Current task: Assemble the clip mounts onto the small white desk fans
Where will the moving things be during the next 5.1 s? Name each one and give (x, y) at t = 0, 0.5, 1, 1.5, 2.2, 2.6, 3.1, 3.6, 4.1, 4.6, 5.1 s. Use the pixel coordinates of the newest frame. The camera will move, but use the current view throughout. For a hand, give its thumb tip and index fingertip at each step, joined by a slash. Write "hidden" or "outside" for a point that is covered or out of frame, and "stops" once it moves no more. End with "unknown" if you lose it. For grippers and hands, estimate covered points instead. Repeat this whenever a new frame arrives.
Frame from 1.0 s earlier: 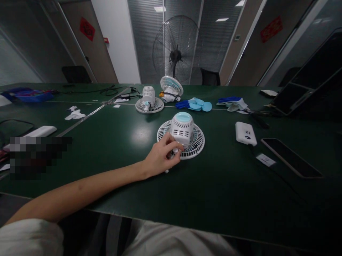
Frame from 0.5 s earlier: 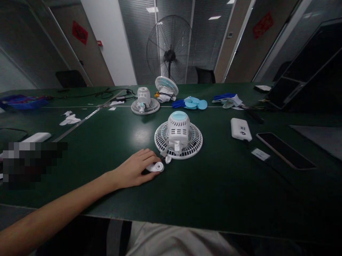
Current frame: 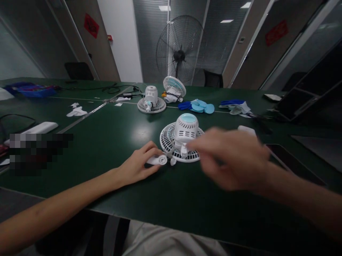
white plastic mount arm: (157, 161) (166, 161) (177, 168) (177, 169) (175, 163) (176, 163) (176, 158) (176, 157) (177, 157) stops
small white screw knob: (173, 161) (183, 157) (193, 152) (202, 148) (196, 153) (197, 151) (198, 153) (191, 154) (191, 153) (186, 153) (186, 153)
left hand: (160, 165)/(163, 157) (162, 171)/(168, 163) (182, 192)/(175, 171) (180, 191)/(176, 172) (179, 183)/(174, 169) (181, 181)/(175, 168) (180, 174)/(176, 163) (180, 174)/(175, 162) (180, 174)/(178, 161) (181, 173)/(180, 160) (180, 172)/(181, 159)
right hand: (194, 164)/(186, 153) (182, 176)/(167, 163) (189, 176)/(181, 170) (200, 148)/(196, 147) (195, 155)/(190, 152) (196, 154)/(191, 151) (196, 157)/(195, 148) (193, 161)/(191, 152) (192, 160)/(190, 152) (189, 158)/(186, 152) (190, 161)/(187, 151)

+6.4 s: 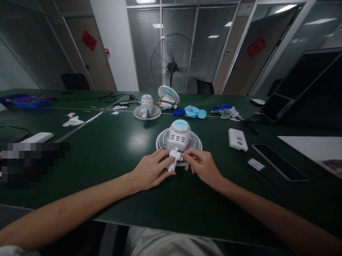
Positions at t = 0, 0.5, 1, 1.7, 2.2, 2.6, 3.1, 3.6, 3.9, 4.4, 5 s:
right hand: (182, 157)/(181, 158) (183, 158)/(182, 160) (185, 156)/(183, 161) (186, 160)/(182, 155) (190, 165)/(181, 160) (189, 165)/(181, 160) (190, 165)/(181, 160) (190, 163)/(182, 158) (189, 166)/(181, 162) stops

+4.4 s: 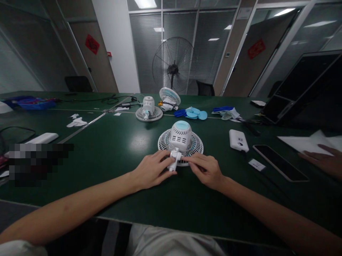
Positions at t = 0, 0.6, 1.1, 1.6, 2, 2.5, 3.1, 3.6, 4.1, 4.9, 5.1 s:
left hand: (175, 174)/(175, 162) (175, 174)/(175, 163) (175, 175)/(175, 163) (176, 175)/(175, 164) (175, 175)/(175, 163) (175, 174)/(175, 162) (175, 175)/(175, 163) (175, 175)/(175, 163) (175, 175)/(176, 159) (175, 175)/(180, 154) (175, 175)/(180, 154)
right hand: (191, 164)/(182, 159) (189, 165)/(181, 162) (189, 163)/(180, 157) (189, 161)/(182, 157) (188, 162)/(182, 159) (188, 165)/(180, 161) (189, 161)/(180, 155) (187, 164)/(182, 161) (185, 163)/(182, 155) (182, 156)/(184, 166) (183, 164)/(181, 155)

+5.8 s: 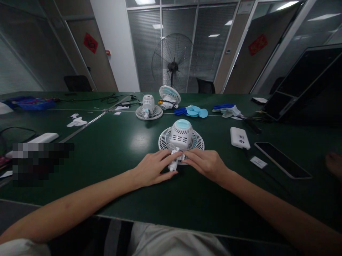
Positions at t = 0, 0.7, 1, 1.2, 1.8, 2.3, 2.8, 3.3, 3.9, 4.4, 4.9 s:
white desk fan with blue cap: (182, 140) (182, 140) (182, 140) (182, 140) (182, 140) (181, 140) (137, 135) (112, 112) stops
white plastic mount arm: (174, 163) (174, 163) (174, 163) (174, 163) (174, 162) (164, 154) (111, 144) hidden hidden (104, 118) (104, 118)
left hand: (175, 174)/(181, 154) (175, 174)/(182, 154) (175, 174)/(182, 154) (175, 174)/(182, 154) (175, 173)/(181, 153) (169, 159)/(170, 148) (118, 146)/(117, 139) (109, 120)/(104, 115) (115, 116)/(110, 112) (148, 114)/(146, 109) (146, 112)/(144, 107)
right hand: (187, 162)/(182, 156) (184, 164)/(182, 154) (184, 163)/(181, 156) (184, 163)/(181, 157) (184, 155)/(183, 164) (183, 155)/(182, 166) (184, 156)/(182, 166) (182, 157)/(181, 169) (182, 159)/(181, 170) stops

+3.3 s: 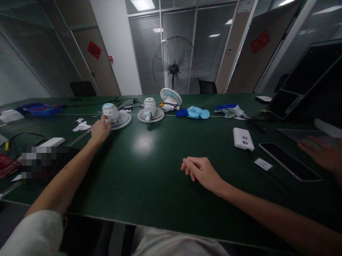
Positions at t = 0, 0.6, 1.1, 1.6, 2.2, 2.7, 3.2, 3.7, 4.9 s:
white desk fan with open motor top: (151, 111) (151, 111) (151, 111) (151, 111) (151, 113) (164, 131) (169, 138) (178, 139) (176, 141)
white plastic mount arm: hidden hidden hidden hidden (153, 126) (161, 152) (165, 166) (165, 167) (164, 155)
small light blue screw knob: hidden hidden hidden hidden (175, 120) (179, 119) (185, 117) (195, 115) (181, 153)
left hand: (112, 123)/(107, 119) (117, 120)/(112, 116) (149, 116)/(148, 112) (148, 114)/(145, 110) (149, 117)/(150, 114) (158, 139)/(157, 138) (165, 154)/(164, 152) (170, 151)/(173, 147) (169, 163)/(165, 155)
right hand: (183, 160)/(182, 171) (183, 162)/(182, 173) (183, 163)/(182, 174) (183, 163)/(183, 175) (183, 163)/(183, 175) (185, 122)/(182, 118) (168, 124)/(168, 121) (193, 117)/(195, 118) (182, 159)/(175, 147)

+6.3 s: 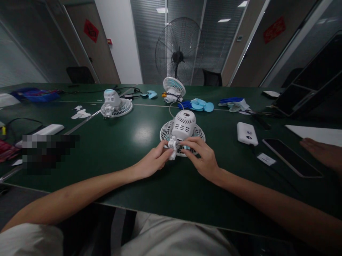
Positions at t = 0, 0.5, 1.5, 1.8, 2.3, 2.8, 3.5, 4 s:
small light blue screw knob: (186, 147) (182, 142) (176, 144) (176, 144) (178, 145) (178, 146) (178, 144) (178, 143)
left hand: (174, 150)/(173, 150) (169, 142)/(169, 146) (170, 144)/(170, 148) stops
right hand: (185, 151)/(180, 143) (181, 146)/(179, 139) (181, 149)/(174, 139) (184, 148)/(174, 140) (180, 147)/(182, 150) (183, 147)/(180, 144) (183, 148)/(179, 142) (183, 149)/(180, 147)

